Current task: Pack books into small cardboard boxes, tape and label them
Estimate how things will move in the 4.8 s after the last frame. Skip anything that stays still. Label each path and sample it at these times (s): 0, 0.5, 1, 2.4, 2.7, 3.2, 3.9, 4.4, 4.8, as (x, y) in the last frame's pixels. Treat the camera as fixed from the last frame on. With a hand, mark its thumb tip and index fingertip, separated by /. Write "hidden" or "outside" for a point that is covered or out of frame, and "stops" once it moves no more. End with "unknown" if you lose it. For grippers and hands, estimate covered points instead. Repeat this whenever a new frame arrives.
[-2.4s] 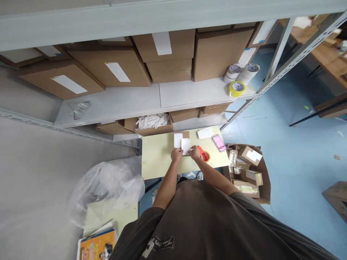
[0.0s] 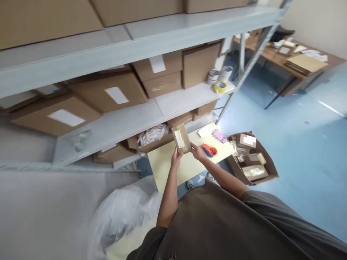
small taped cardboard box: (181, 139) (230, 133) (252, 145) (248, 159) (248, 159) (248, 159) (248, 159) hidden hidden
orange and blue tape dispenser: (209, 150) (209, 150) (209, 150) (209, 150) (209, 150) (210, 148) (208, 140) (210, 137) (203, 137)
left hand: (184, 150)/(176, 144) (232, 140)/(229, 131) (267, 146)/(265, 139) (196, 136)/(192, 131) (186, 139)/(183, 135) (199, 150)/(197, 148) (198, 141)/(196, 139) (199, 131)/(199, 133) (187, 131)/(189, 131)

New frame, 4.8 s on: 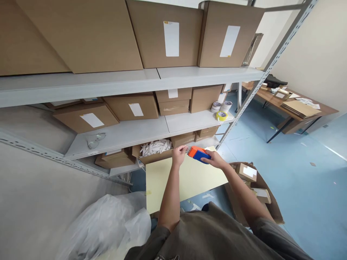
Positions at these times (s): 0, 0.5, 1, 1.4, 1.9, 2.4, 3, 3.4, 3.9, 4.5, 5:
orange and blue tape dispenser: (200, 155) (200, 139) (197, 121) (198, 120) (201, 120) stops
left hand: (187, 146)/(188, 147) (191, 137)/(185, 131) (187, 137)/(176, 130) (187, 137)/(183, 131) (183, 151)/(179, 147) (163, 191)/(157, 186) outside outside outside outside outside
right hand: (202, 158)/(204, 158) (203, 144)/(203, 140) (201, 123)/(199, 119) (201, 122)/(199, 117) (198, 142)/(194, 139) (178, 165)/(173, 159) outside outside outside outside outside

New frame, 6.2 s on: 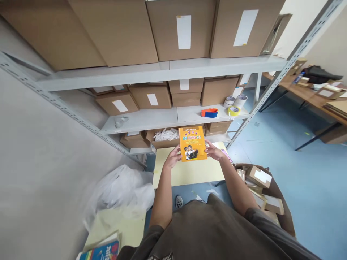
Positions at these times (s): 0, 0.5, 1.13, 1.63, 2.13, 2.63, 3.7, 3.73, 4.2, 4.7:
orange book: (192, 143) (188, 139) (189, 137) (189, 136) (192, 132) (193, 136) (175, 158) (174, 158) (163, 157) (158, 153)
left hand: (182, 155)/(180, 144) (187, 144)/(186, 138) (179, 141)/(179, 132) (179, 143)/(176, 133) (195, 141)/(192, 131) (185, 145)/(184, 136) (168, 166)/(167, 163) (168, 166)/(167, 163) (158, 161)/(158, 159) (165, 150)/(163, 147)
right hand: (205, 152)/(202, 140) (190, 147)/(191, 137) (198, 144)/(197, 139) (200, 144)/(199, 134) (192, 145)/(191, 133) (205, 146)/(203, 135) (181, 158)/(182, 157) (181, 158)/(182, 157) (170, 157)/(171, 156) (187, 149)/(189, 145)

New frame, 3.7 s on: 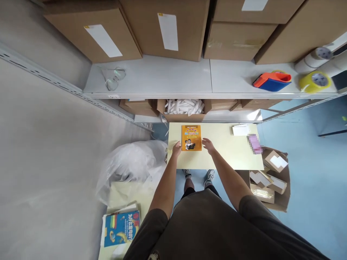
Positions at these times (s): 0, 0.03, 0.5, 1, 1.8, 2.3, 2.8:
orange and blue tape dispenser: (272, 81) (272, 81) (272, 81) (272, 81) (272, 81) (271, 81) (257, 131)
orange book: (191, 138) (191, 138) (178, 134) (175, 135) (182, 134) stops
left hand: (183, 146)/(181, 141) (183, 147)/(181, 141) (172, 141)/(171, 136) (186, 135)/(183, 128) (248, 119)/(242, 107) (241, 107)/(234, 98) (227, 129)/(226, 121)
right hand: (201, 141)/(202, 138) (201, 141)/(202, 139) (187, 138)/(187, 136) (219, 138)/(220, 131) (282, 96)/(283, 84) (268, 87)/(273, 80) (259, 139)/(258, 130)

